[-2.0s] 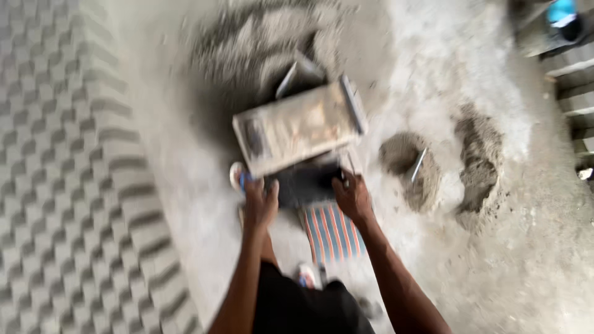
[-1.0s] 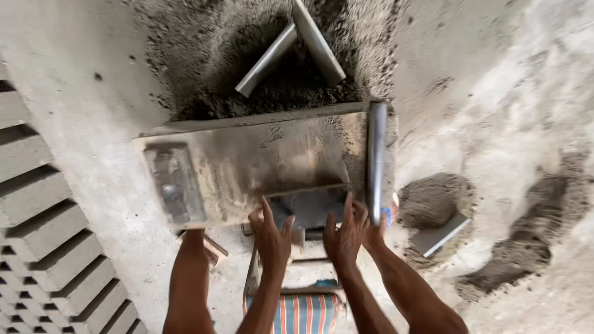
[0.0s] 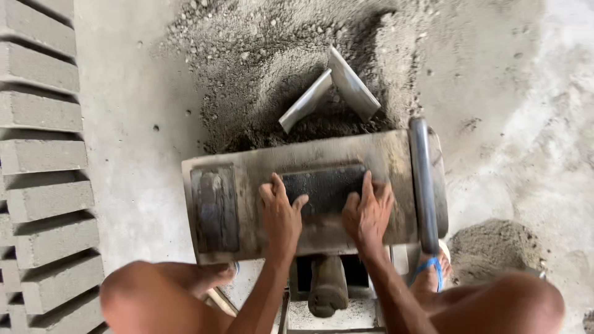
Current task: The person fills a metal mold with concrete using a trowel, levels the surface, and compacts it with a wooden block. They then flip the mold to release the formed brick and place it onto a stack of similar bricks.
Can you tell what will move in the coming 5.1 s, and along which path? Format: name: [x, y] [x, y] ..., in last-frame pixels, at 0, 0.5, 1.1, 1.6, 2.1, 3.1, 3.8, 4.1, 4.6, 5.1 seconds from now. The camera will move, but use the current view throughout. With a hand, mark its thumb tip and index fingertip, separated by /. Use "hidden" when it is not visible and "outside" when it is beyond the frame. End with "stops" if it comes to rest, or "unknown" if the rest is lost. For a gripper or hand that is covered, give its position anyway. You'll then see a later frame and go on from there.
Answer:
metal brick mold with handles: [329, 276] [329, 276] [329, 276] [329, 271] [318, 199] [327, 193] stops
flat scraper board: [305, 100] [305, 100] [305, 100] [305, 100] [305, 100] [239, 21] [221, 92] [253, 104] [259, 78] [251, 104]
flat scraper board: [354, 83] [354, 83] [354, 83] [354, 83] [354, 83] [393, 12] [353, 75] [340, 84] [357, 74] [398, 83]
left hand: [310, 199]/[275, 180] [299, 224]/[292, 232] [266, 270]/[266, 271] [260, 269]/[260, 270] [224, 189]/[235, 198] [229, 36]/[227, 33] [216, 92]/[213, 95] [254, 120]/[256, 120] [262, 103]/[263, 93] [264, 139]/[251, 109]
right hand: [356, 201]/[367, 176] [376, 240]/[380, 217] [386, 256]/[386, 245] [399, 257]/[395, 266] [412, 169]/[395, 174] [404, 21]/[403, 26] [360, 84]/[363, 88] [344, 92]/[340, 106] [358, 97]/[354, 95] [388, 112]/[381, 120]

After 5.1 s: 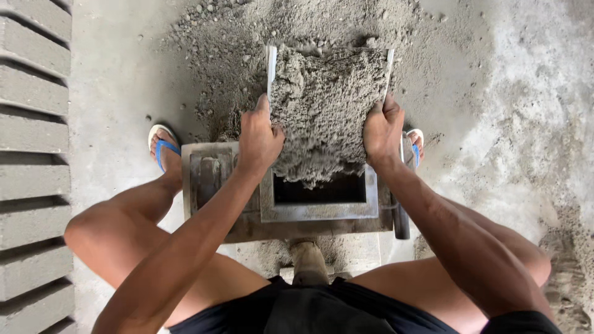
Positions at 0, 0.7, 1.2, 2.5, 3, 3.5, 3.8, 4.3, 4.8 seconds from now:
flat scraper board: [271, 93] [309, 133] [273, 69] [240, 127] [278, 149] [297, 144] [322, 169] [277, 162] [330, 174]
flat scraper board: [387, 88] [355, 162] [345, 98] [298, 101] [317, 176] [367, 200] [324, 199] [359, 155] [328, 202]
left hand: [275, 126]/[266, 99] [292, 151]/[298, 145] [269, 99]/[265, 84] [244, 152]/[227, 142] [275, 186]/[265, 166] [281, 174]/[285, 157] [297, 171]/[317, 161] [286, 203]/[271, 179] [304, 179]/[324, 169]
right hand: [378, 112]/[371, 119] [377, 179]/[364, 177] [373, 116]/[362, 116] [311, 111]/[302, 104] [346, 174]/[323, 170] [391, 210]/[383, 203] [361, 189]/[349, 188] [376, 187]/[361, 164] [361, 203]/[351, 206]

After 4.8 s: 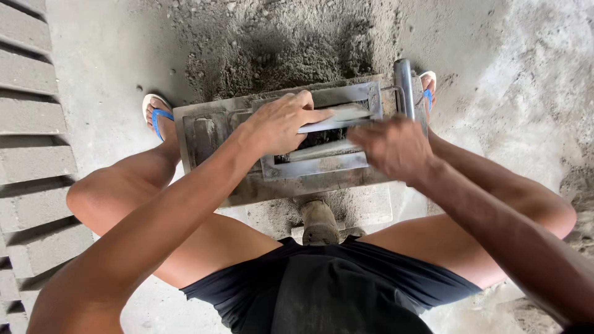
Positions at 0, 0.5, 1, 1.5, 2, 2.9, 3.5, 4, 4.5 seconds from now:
flat scraper board: [329, 119] [216, 143] [291, 33] [285, 50] stops
flat scraper board: [329, 150] [417, 142] [321, 18] [334, 35] stops
wooden press block with handle: hidden [215, 262] [215, 262] [215, 262] [215, 262] [168, 236] [319, 118] [325, 117] [326, 124]
steel pipe: [406, 107] [406, 107] [406, 107] [406, 107] [406, 107] [406, 107] [406, 107] [425, 104] [556, 158]
left hand: [301, 129]/[323, 116] [224, 162]/[216, 154] [285, 53]/[280, 49] [230, 114]/[236, 128] [115, 147]/[117, 139] [132, 260]/[139, 259] [354, 137]/[332, 103] [368, 137]/[350, 106] [353, 141]/[335, 89]
right hand: [366, 150]/[355, 155] [418, 157]/[417, 167] [338, 47]/[337, 39] [402, 116]/[401, 112] [313, 79]/[307, 78] [86, 189]/[121, 191] [404, 102]/[416, 99] [405, 109]/[413, 104] [476, 52]/[466, 69]

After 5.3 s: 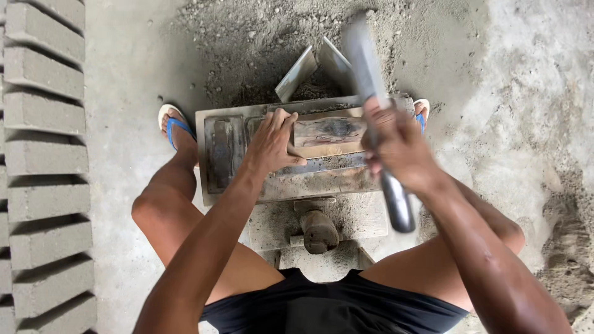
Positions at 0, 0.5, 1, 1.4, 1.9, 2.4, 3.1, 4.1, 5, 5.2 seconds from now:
wooden press block with handle: [320, 135] [324, 136] [316, 144] [323, 143] [323, 137] [137, 149] [208, 259] stops
steel pipe: [379, 125] [381, 117] [350, 175] [410, 159] [386, 141] stops
gray metal trowel plate: [498, 226] [498, 226] [498, 226] [498, 226] [498, 226] [498, 226] [498, 226] [498, 226] [399, 257] [411, 266]
left hand: [310, 165]/[298, 119] [308, 167]/[297, 120] [311, 170]/[298, 124] [347, 157]/[342, 122] [351, 154]/[339, 126] [151, 183]/[111, 148] [159, 236]/[134, 230] [460, 164]/[457, 133] [538, 268]/[519, 255] [540, 262]/[519, 247]
right hand: [375, 109]/[360, 138] [371, 128]/[359, 147] [348, 151]/[339, 175] [405, 135]/[404, 155] [372, 142]/[360, 132] [139, 174]/[130, 145] [112, 244]/[86, 230] [536, 235]/[548, 208] [404, 258]/[402, 255] [428, 266]/[424, 272]

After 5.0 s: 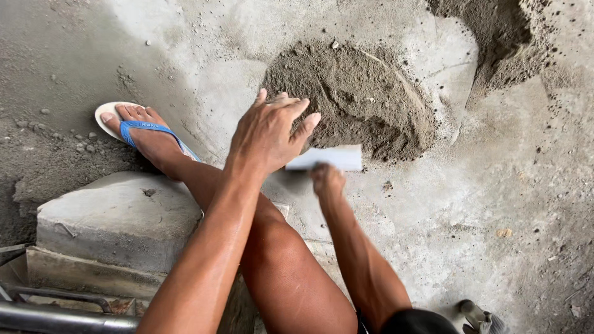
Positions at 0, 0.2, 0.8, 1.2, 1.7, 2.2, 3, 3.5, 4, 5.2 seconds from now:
gray metal trowel plate: [324, 159] [338, 153] [164, 186] outside outside outside outside outside outside [119, 194]
left hand: [320, 118]/[309, 106] [299, 129]/[289, 113] outside outside outside outside outside outside outside outside
right hand: [315, 175]/[314, 172] [332, 154]/[341, 157] [210, 193]/[241, 194] outside outside outside outside outside outside [205, 195]/[153, 112]

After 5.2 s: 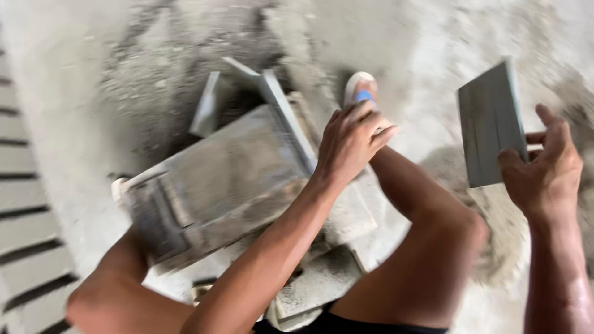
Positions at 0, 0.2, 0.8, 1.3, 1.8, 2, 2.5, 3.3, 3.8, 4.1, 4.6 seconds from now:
steel pipe: [290, 125] [290, 125] [290, 125] [290, 125] [290, 125] [290, 125] [281, 132] [291, 164] [222, 203] [231, 196] [218, 197]
gray metal trowel plate: [492, 123] [544, 176] [496, 195] stops
dark gray press plate with handle: [156, 221] [156, 221] [156, 221] [156, 221] [140, 236] [158, 204] [222, 167] [219, 165] [216, 163] [217, 170] [215, 173]
left hand: [384, 131]/[377, 137] [458, 138]/[479, 130] [442, 164]/[444, 114] [104, 215]/[98, 215] [137, 223]/[121, 235] [164, 211]/[136, 205] [240, 181]/[221, 161] [245, 176]/[222, 143] [223, 207]/[185, 168] stops
right hand: [504, 156]/[532, 113] [571, 178]/[590, 160] [432, 118]/[412, 98] [190, 199]/[181, 195] [287, 149]/[281, 135] [309, 140]/[314, 144] [302, 141]/[304, 149] [279, 144]/[292, 134] [188, 196]/[214, 215] [204, 185]/[224, 194] [187, 189]/[213, 210]

